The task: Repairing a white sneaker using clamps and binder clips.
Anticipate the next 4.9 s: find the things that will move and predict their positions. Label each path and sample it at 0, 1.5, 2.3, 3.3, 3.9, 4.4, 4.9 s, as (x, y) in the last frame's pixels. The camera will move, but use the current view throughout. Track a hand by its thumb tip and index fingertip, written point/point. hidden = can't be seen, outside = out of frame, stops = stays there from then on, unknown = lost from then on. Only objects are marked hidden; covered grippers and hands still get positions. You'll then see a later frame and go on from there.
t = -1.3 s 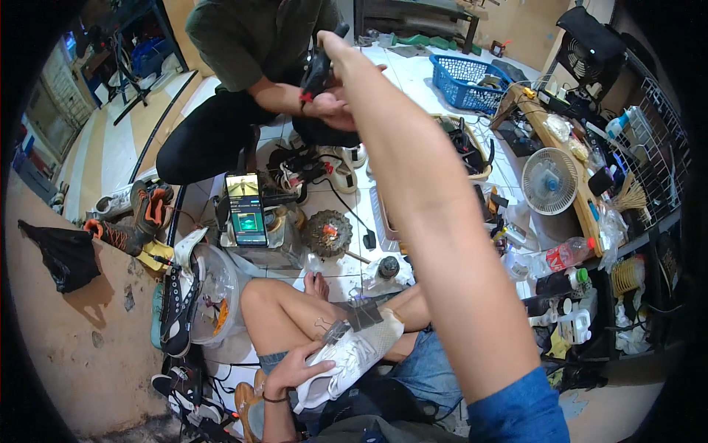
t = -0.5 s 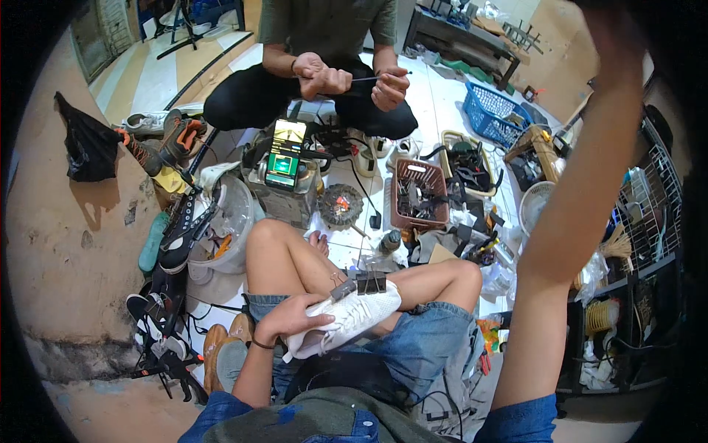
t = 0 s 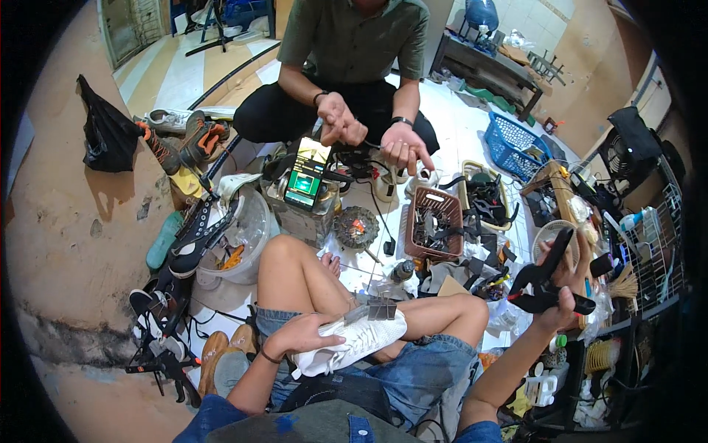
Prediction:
white sneaker with binder clips: (352, 341) (345, 338) (351, 343) (356, 344) (337, 353) (354, 343) (351, 335)
black spring clamp with red tips: (542, 282) (465, 290) (489, 314) (520, 315) (360, 332) (451, 343) (427, 350)
left hand: (344, 341)/(338, 323) (340, 340)/(328, 325) (345, 354)/(332, 325) (343, 363)/(328, 328) (342, 361)/(330, 332) (337, 359)/(326, 328) (300, 289)/(298, 293)
right hand: (566, 287)/(579, 229) (448, 304)/(473, 271) (523, 326)/(513, 279) (559, 320)/(572, 269) (421, 325)/(369, 275) (453, 326)/(447, 318) (455, 296)/(458, 294)

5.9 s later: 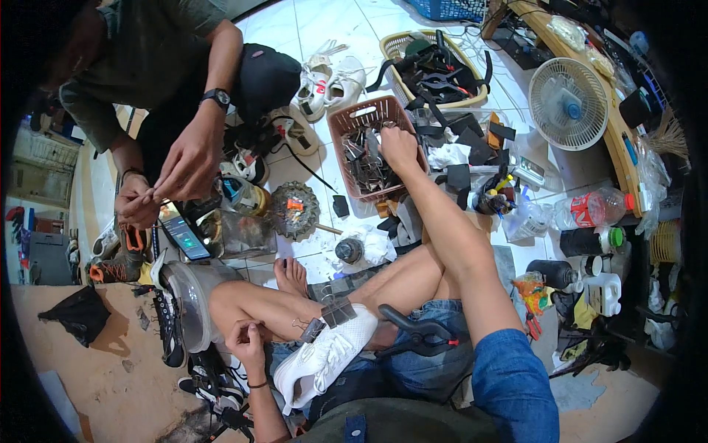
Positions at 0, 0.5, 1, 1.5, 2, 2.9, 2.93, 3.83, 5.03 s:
dark gray rubber pad: hidden hidden hidden hidden hidden hidden hidden (494, 141) (309, 364)
black rubber strip: (387, 128) (403, 144) stops
crumpled whitish rag: hidden hidden (458, 123) (456, 93) (426, 118) (426, 118) (426, 118) (426, 118) hidden
left hand: (251, 323)/(256, 325) (251, 323)/(256, 325) (247, 322)/(253, 324) (245, 321)/(252, 324) (243, 320)/(249, 324) (235, 318)/(241, 324) (235, 318)/(241, 324) (190, 415)/(179, 374) (294, 369)/(285, 353)
right hand: (381, 138)/(386, 140) (417, 96)/(422, 92) (446, 133)/(453, 125) (464, 95)/(465, 95) (439, 126)/(448, 121) (457, 116)/(463, 112) (462, 116)/(463, 112) (502, 158)/(507, 146) (328, 372)/(318, 368)

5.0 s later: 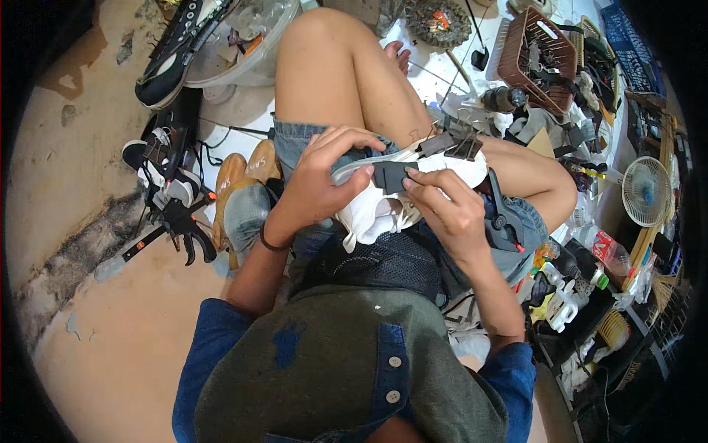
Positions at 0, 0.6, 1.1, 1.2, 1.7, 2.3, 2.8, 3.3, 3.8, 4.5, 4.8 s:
white sneaker with binder clips: (407, 190) (413, 186) (412, 187) (412, 188) (408, 184) (413, 193) (406, 186) (403, 196) (392, 193) (409, 210) (414, 219)
black spring clamp with red tips: (501, 219) (501, 219) (501, 219) (501, 219) (501, 219) (501, 219) (473, 203) (555, 286) (483, 275) (484, 232) (505, 203)
dark gray rubber pad: (394, 176) (391, 179) (395, 184) (393, 184) (386, 185) (395, 202) (384, 200) (384, 217) (392, 212) (413, 221) hidden
left hand: (370, 172)/(375, 144) (385, 194)/(382, 157) (379, 185)/(385, 174) (380, 187)/(381, 177) (389, 196)/(385, 156) (393, 214)/(391, 165) (388, 204)/(387, 159) (377, 223)/(396, 172) (387, 216)/(395, 168) (405, 227)/(429, 147) (420, 245)/(467, 192)
right hand: (413, 201)/(411, 188) (404, 203)/(409, 190) (405, 201)/(412, 179) (404, 200)/(410, 177) (403, 199)/(400, 178) (436, 221)/(440, 207) (468, 215)/(500, 164) (555, 406)/(640, 272) (532, 333)/(578, 185) (483, 196)/(501, 172) (480, 171)/(495, 158)

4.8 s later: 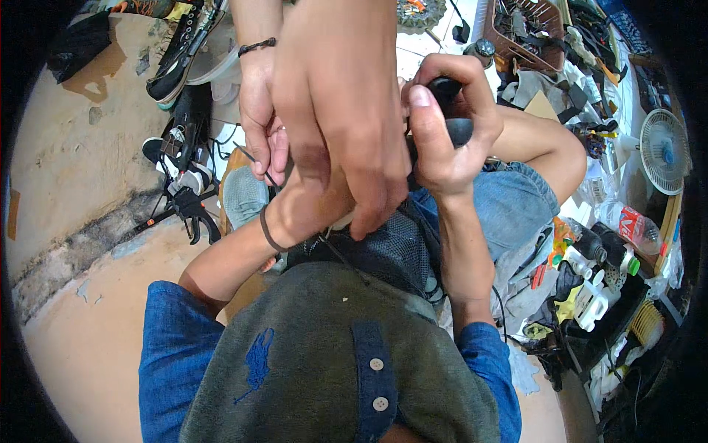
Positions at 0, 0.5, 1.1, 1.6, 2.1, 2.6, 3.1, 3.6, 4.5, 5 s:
white sneaker with binder clips: (391, 182) (398, 193) (374, 184) (375, 179) (379, 174) (389, 171) (382, 171) (389, 163) (386, 166) (389, 171)
black spring clamp with red tips: (442, 116) (435, 119) (403, 119) (405, 122) (412, 126) (415, 131) (408, 120) (411, 112) (423, 114) (414, 117)
dark gray rubber pad: hidden hidden hidden hidden (386, 180) (394, 181) (391, 178) (391, 172) (393, 173) (396, 168)
left hand: (397, 209)/(442, 146) (336, 253)/(369, 270) (317, 243)/(415, 252) (389, 228)/(432, 156) (387, 197)/(386, 119) (392, 202)/(389, 129) (396, 186)/(391, 117) (388, 198)/(381, 120) (391, 182)/(383, 131) (379, 171)/(364, 122)
right hand: (407, 89)/(419, 73) (400, 80)/(413, 64) (390, 85)/(395, 57) (399, 92)/(392, 49) (483, 97)/(434, 39) (494, 112)/(457, 61) (479, 82)/(427, 35) (473, 79)/(418, 30) (487, 75)/(427, 29) (492, 71)/(437, 30)

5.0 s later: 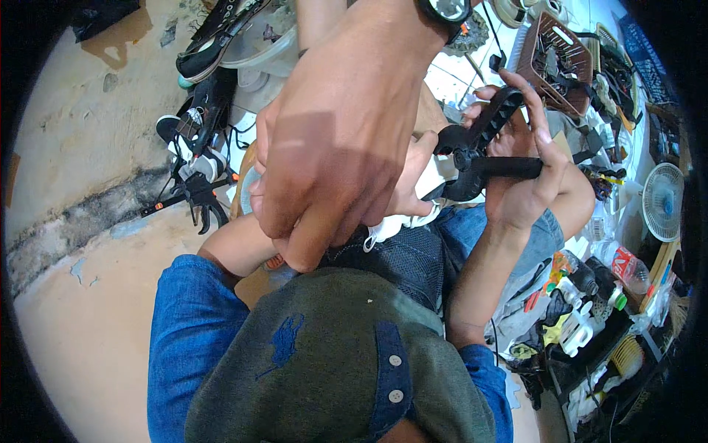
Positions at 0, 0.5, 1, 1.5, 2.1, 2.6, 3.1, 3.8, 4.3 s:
white sneaker with binder clips: (426, 194) (436, 184) (432, 184) (438, 188) (433, 176) (455, 169) (438, 162) (450, 164) (449, 166)
black spring clamp with red tips: (473, 157) (480, 158) (477, 147) (484, 140) (472, 106) (458, 93) (441, 93) stops
dark gray rubber pad: (434, 193) (436, 192) (437, 184) (441, 178) (433, 152) (432, 135) (415, 133) stops
left hand: (416, 192)/(409, 143) (403, 213)/(404, 161) (377, 219)/(376, 166) (429, 189)/(422, 140) (428, 150)/(428, 111) (383, 184)/(425, 186) (434, 111)/(419, 94) (463, 113)/(433, 101) (458, 115)/(431, 102)
right hand: (546, 130)/(498, 73) (619, 177)/(598, 128) (585, 169)/(571, 153) (586, 172)/(573, 157) (575, 167)/(565, 156) (564, 162)/(555, 153) stops

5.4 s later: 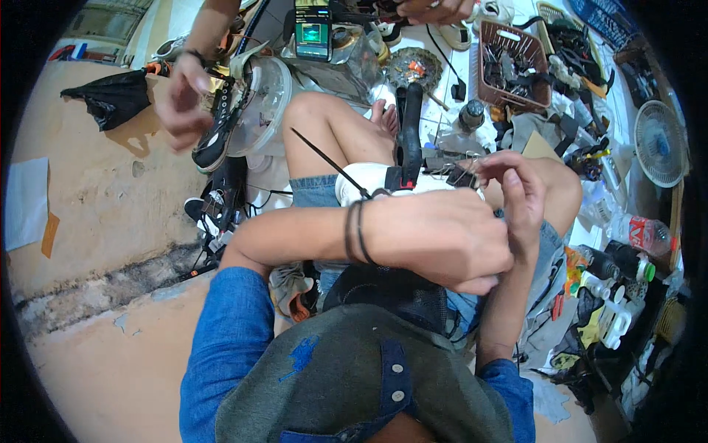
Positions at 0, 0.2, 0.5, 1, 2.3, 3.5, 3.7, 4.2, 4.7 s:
left hand: (486, 280)/(476, 261) (467, 247)/(465, 232) (469, 261)/(467, 244) (477, 260)/(475, 243) (469, 307)/(465, 281) (452, 316)/(456, 301) (507, 282)/(503, 258) outside/(346, 14) (271, 85)/(267, 105)
right hand: (507, 170)/(484, 162) (442, 180)/(433, 159) (371, 201)/(378, 187) (391, 157)/(398, 158) (362, 166)/(360, 169) (396, 192)/(397, 192) (407, 191)/(404, 187) (495, 174)/(483, 181) (512, 175)/(502, 184)

